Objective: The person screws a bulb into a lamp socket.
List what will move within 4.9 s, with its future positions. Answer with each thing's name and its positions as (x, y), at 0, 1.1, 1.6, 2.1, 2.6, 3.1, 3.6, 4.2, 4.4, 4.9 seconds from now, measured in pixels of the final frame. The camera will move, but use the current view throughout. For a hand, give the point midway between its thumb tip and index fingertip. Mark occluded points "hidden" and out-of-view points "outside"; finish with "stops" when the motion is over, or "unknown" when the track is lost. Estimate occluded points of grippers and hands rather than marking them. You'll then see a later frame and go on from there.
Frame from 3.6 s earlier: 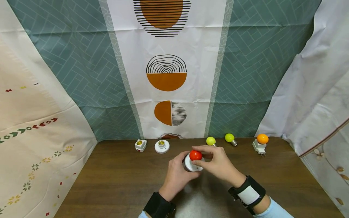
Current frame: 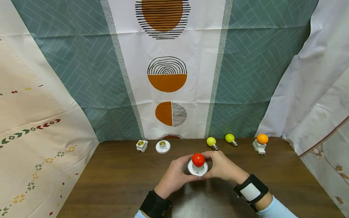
red light bulb: (198, 160) (218, 149) (243, 150) (258, 152) (268, 154) (271, 157) (271, 158) (273, 160) (273, 159) (268, 157)
round white lamp socket: (197, 168) (213, 156) (239, 158) (255, 161) (264, 163) (263, 163) (263, 162) (266, 166) (267, 167) (256, 166)
left hand: (198, 167) (187, 159) (183, 158) (183, 159) (182, 159) (182, 160) (182, 160) (182, 161) (181, 160) (178, 158)
right hand: (196, 169) (214, 158) (239, 160) (257, 163) (267, 164) (267, 167) (268, 165) (271, 169) (269, 161) (245, 144)

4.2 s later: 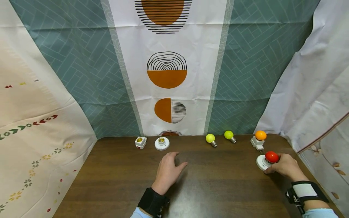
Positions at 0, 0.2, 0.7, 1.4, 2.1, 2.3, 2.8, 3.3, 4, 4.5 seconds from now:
red light bulb: (272, 157) (272, 156) (267, 154) (261, 151) (266, 153) (267, 153) stops
round white lamp socket: (264, 163) (265, 164) (255, 163) (257, 160) (259, 159) (260, 159) (262, 161) stops
left hand: (181, 158) (180, 157) (177, 155) (178, 156) (178, 157) (178, 157) (172, 153) (162, 145) (161, 144) (164, 149)
right hand: (269, 165) (268, 158) (244, 142) (259, 151) (261, 160) (262, 161) (267, 150) (224, 147) (218, 152) (220, 146)

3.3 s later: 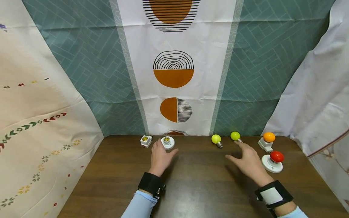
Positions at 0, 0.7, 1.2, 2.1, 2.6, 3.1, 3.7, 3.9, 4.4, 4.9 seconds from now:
round white lamp socket: (167, 142) (168, 142) (172, 145) (189, 154) (191, 156) (192, 157) (194, 158) (195, 159) (197, 161) (198, 162)
yellow-green light bulb: (236, 136) (236, 136) (236, 136) (234, 136) (234, 140) (234, 144) (219, 143) (212, 145) (202, 151) (201, 154)
left hand: (167, 144) (166, 144) (169, 148) (188, 156) (190, 157) (190, 158) (193, 159) (195, 160) (197, 160) (199, 161)
right hand: (230, 148) (224, 153) (226, 147) (233, 136) (231, 140) (232, 144) (216, 144) (210, 145) (200, 152) (198, 154)

